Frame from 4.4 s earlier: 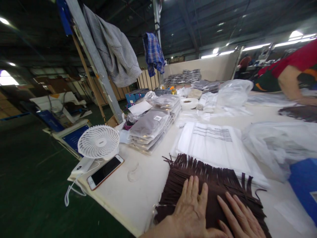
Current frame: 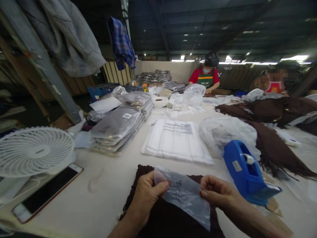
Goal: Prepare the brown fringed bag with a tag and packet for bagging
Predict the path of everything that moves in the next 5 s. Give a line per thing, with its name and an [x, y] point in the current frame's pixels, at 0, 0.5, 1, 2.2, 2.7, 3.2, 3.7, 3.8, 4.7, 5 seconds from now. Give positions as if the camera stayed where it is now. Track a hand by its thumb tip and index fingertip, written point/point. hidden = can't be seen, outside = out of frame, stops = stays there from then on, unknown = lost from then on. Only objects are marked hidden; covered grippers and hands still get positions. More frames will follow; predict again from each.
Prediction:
small clear plastic packet: [182, 195] [172, 197] [171, 200] [163, 191] stops
plastic-wrapped strap with tag: hidden hidden outside hidden hidden outside [180, 208] [181, 207] [172, 199] hidden
left hand: [172, 184]/[170, 183] [152, 182]/[151, 182] [172, 203]/[173, 187] unknown
right hand: [201, 189]/[204, 192] [187, 188]/[185, 182] [190, 185]/[185, 182] [163, 206]/[163, 184] [164, 205]/[164, 184] [165, 202]/[164, 183] [207, 189]/[200, 174] [201, 204]/[191, 187] [183, 197]/[178, 182] [182, 151]/[180, 149]

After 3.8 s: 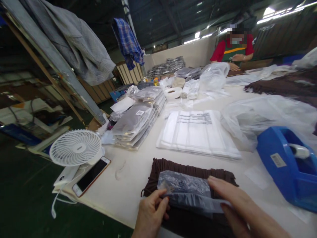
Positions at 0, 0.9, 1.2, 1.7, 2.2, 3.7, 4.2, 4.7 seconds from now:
plastic-wrapped strap with tag: [196, 202] [187, 193] hidden hidden hidden hidden hidden hidden
left hand: [168, 197]/[168, 192] [173, 190]/[179, 176] [172, 155]/[174, 147] [186, 145]/[188, 141] [191, 147]/[189, 141] [188, 140]/[187, 141] [185, 140]/[187, 142] [188, 137]/[187, 140]
right hand: [217, 202]/[205, 183] [199, 192]/[192, 176] [198, 143]/[195, 142] [196, 141]/[197, 142] [195, 139]/[198, 139] [194, 137]/[197, 139] [195, 138]/[198, 139] [196, 139]/[193, 141]

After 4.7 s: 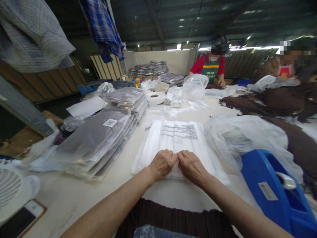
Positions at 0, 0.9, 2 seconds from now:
large printed clear poly bag: [177, 147] [174, 149] [177, 157]
left hand: [172, 158]/[171, 162] [150, 152]/[153, 154] [130, 170]/[125, 174]
right hand: [183, 161]/[178, 163] [198, 164]/[193, 166] [220, 187]/[222, 188]

